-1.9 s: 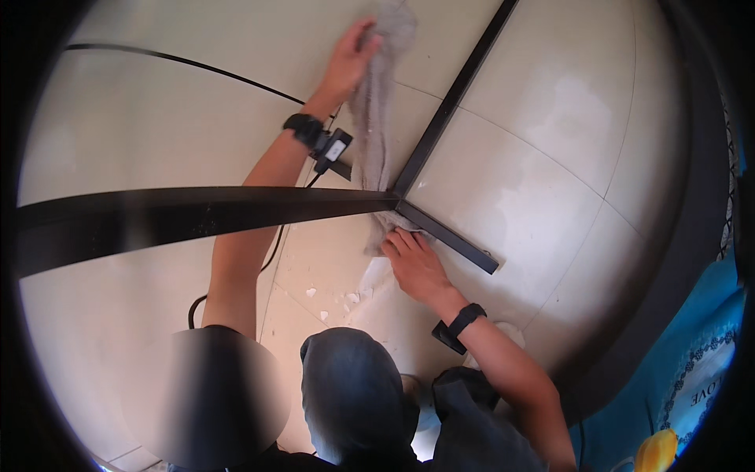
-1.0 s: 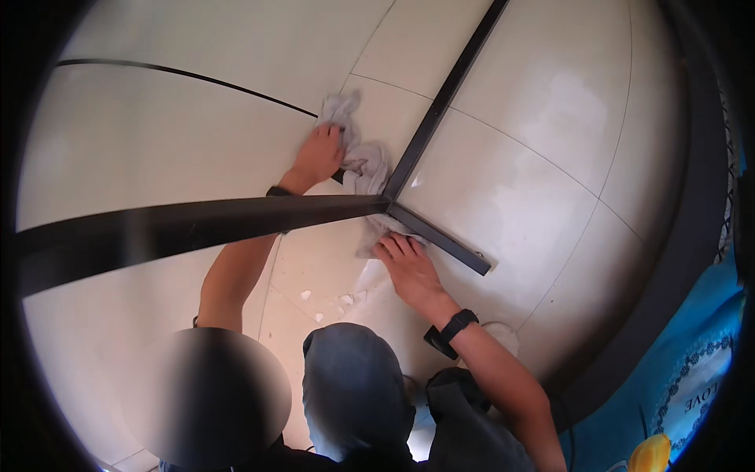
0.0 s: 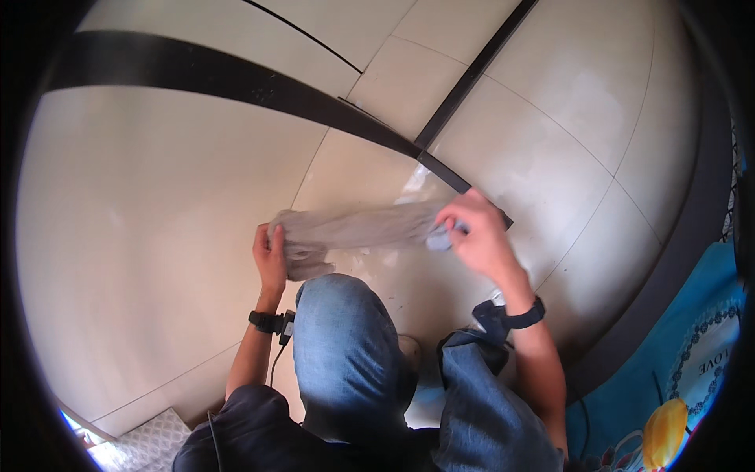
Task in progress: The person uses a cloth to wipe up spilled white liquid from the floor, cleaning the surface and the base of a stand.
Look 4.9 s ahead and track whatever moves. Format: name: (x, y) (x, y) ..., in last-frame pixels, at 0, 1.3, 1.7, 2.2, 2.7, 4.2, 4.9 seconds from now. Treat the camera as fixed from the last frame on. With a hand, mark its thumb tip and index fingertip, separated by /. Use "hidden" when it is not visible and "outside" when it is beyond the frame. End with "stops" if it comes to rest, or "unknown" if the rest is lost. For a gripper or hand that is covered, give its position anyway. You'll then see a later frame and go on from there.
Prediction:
grey cloth: (360, 227) (455, 145) (431, 175) (443, 141) (429, 181) (450, 121) (437, 143)
left hand: (279, 224)/(281, 226) (412, 211)/(413, 192) (406, 206)/(405, 186) (406, 204)/(404, 185) (402, 205)/(401, 184) (399, 210)/(397, 190) (400, 212)/(397, 191)
right hand: (462, 228)/(450, 221) (456, 76)/(453, 62) (408, 125)/(411, 118) (454, 71)/(469, 46) (405, 107)/(390, 88) (466, 59)/(462, 51) (427, 82)/(419, 75)

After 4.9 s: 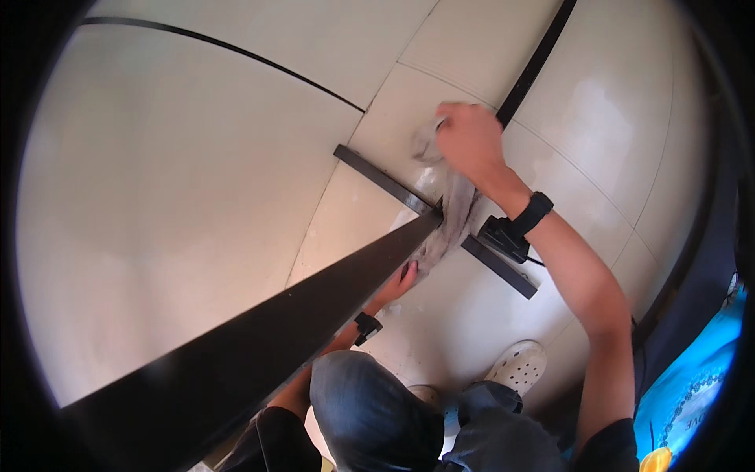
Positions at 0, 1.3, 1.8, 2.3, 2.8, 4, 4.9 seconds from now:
grey cloth: (458, 198) (456, 121) (472, 152) (471, 132) (450, 176) (508, 213) (415, 309)
left hand: (414, 268)/(411, 246) (421, 273)/(426, 247) (424, 271)/(428, 243) (420, 267)/(427, 247) (420, 264)/(425, 248) (438, 260)/(431, 251) (359, 381)/(359, 375)
right hand: (451, 129)/(439, 117) (390, 146)/(381, 144) (488, 73)/(505, 52) (463, 26)/(452, 11) (420, 97)/(401, 87) (550, 256)/(557, 242) (457, 311)/(472, 304)

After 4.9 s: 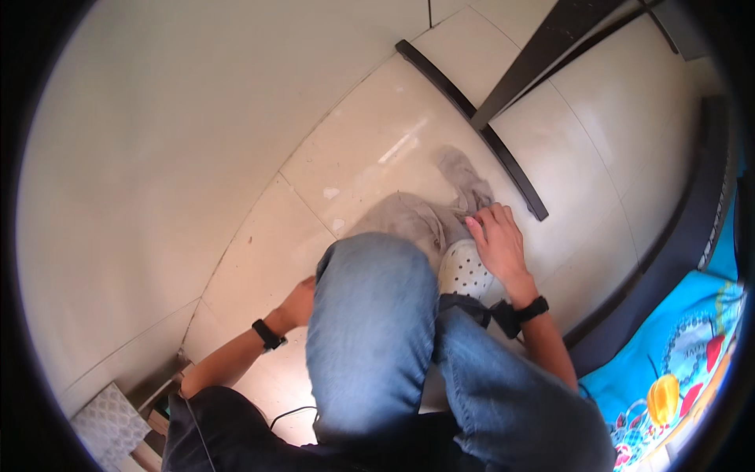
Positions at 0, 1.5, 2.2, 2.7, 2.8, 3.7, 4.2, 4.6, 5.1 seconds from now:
grey cloth: (413, 222) (372, 197) (368, 221) (374, 197) (390, 188) (425, 232) (338, 190) (315, 314) (331, 204)
left hand: (328, 307)/(329, 299) (362, 291)/(359, 281) (360, 279)/(349, 258) (344, 274)/(334, 253) (341, 274)/(333, 254) (334, 264)/(336, 246) (285, 274)/(285, 255) (353, 361)/(363, 348) (314, 279)/(313, 262)
right hand: (464, 224)/(478, 221) (389, 154)/(385, 147) (337, 172)/(320, 159) (379, 132)/(384, 120) (421, 123)/(430, 113) (436, 203)/(430, 169) (429, 183)/(427, 160) (422, 292)/(409, 282) (367, 178)/(362, 169)

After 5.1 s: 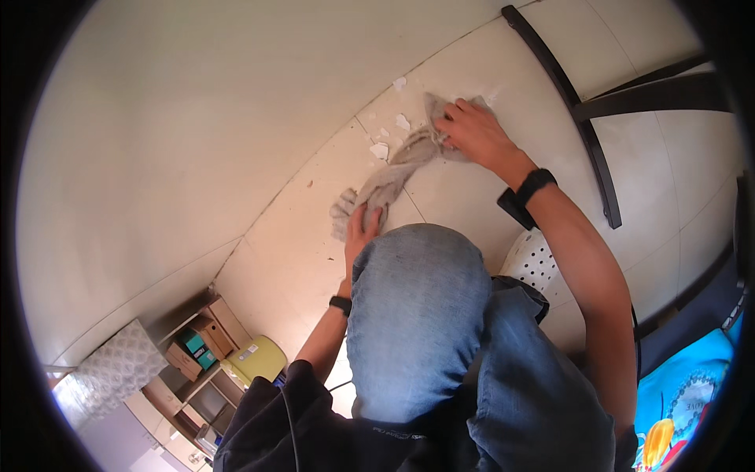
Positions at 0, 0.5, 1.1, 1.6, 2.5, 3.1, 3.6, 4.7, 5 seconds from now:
grey cloth: (405, 163) (459, 238) (406, 131) (413, 124) (473, 206) (435, 183) (408, 199) (386, 218) (382, 239)
left hand: (371, 236)/(373, 219) (377, 287)/(376, 269) (376, 174)/(359, 152) (359, 163)/(354, 145) (411, 272)/(406, 248) (410, 235)/(398, 212) (379, 313)/(369, 297) (351, 287)/(341, 285) (342, 297)/(335, 304)
right hand: (448, 144)/(445, 134) (510, 238)/(504, 223) (486, 118)/(487, 104) (501, 118)/(498, 104) (517, 172)/(547, 145) (426, 96)/(442, 63) (409, 195)/(412, 158) (418, 190)/(413, 169) (416, 247)/(408, 226)

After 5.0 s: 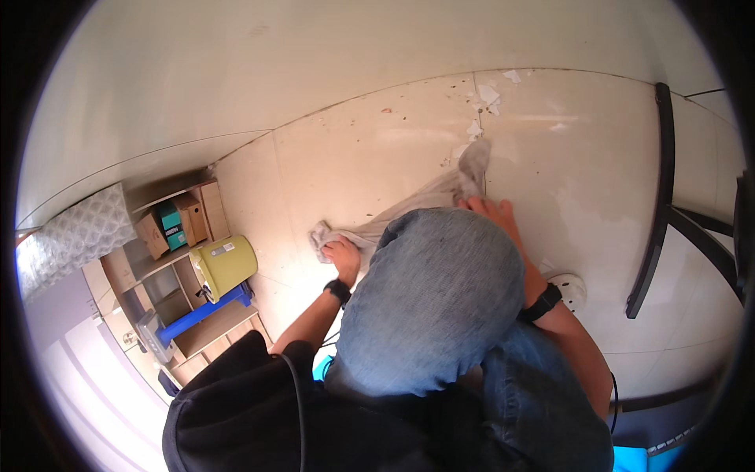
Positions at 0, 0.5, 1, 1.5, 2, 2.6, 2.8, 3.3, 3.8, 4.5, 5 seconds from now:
grey cloth: (419, 201) (387, 179) (464, 190) (470, 143) (459, 149) (471, 173) (469, 172) (415, 183) (440, 246) (501, 224) (454, 233)
left hand: (343, 234)/(331, 237) (340, 133)/(316, 141) (375, 158)/(352, 153) (365, 114)/(337, 124) (363, 110)/(335, 113) (379, 99)/(352, 100) (399, 94)/(368, 90) (388, 103)/(360, 87) (389, 183)/(382, 151) (430, 204)/(446, 172) (381, 221)/(391, 193)
right hand: (463, 234)/(466, 209) (458, 214)/(465, 208) (560, 198)/(583, 190) (519, 141)/(585, 116) (528, 161)/(552, 140) (513, 231)/(536, 212) (509, 246)/(534, 230) (413, 270)/(427, 263) (466, 298)/(490, 316) (610, 223)/(627, 249) (490, 258)/(544, 273)

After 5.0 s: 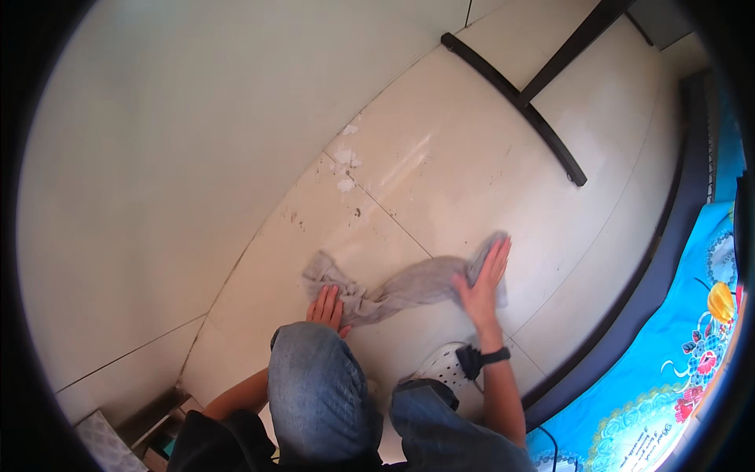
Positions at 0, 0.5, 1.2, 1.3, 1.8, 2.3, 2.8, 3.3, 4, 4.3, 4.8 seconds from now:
grey cloth: (409, 286) (413, 273) (458, 224) (455, 219) (435, 249) (385, 285) (364, 211) (348, 258) (324, 228) (319, 231) (304, 229)
left hand: (348, 329)/(338, 300) (355, 327)/(347, 291) (388, 300)/(389, 265) (386, 298)/(387, 264) (381, 290)/(386, 262) (314, 314)/(296, 296) (307, 242)/(280, 228) (311, 295)/(268, 284) (316, 246)/(268, 236) (304, 244)/(270, 231) (287, 245)/(270, 229)
right hand: (453, 275)/(500, 240) (450, 269)/(496, 220) (505, 141)/(531, 141) (496, 130)/(521, 124) (451, 167)/(463, 143) (449, 250)/(494, 222) (416, 137)/(460, 115) (385, 246)/(438, 188) (337, 185)/(351, 135) (331, 204)/(333, 159) (308, 236)/(311, 181)

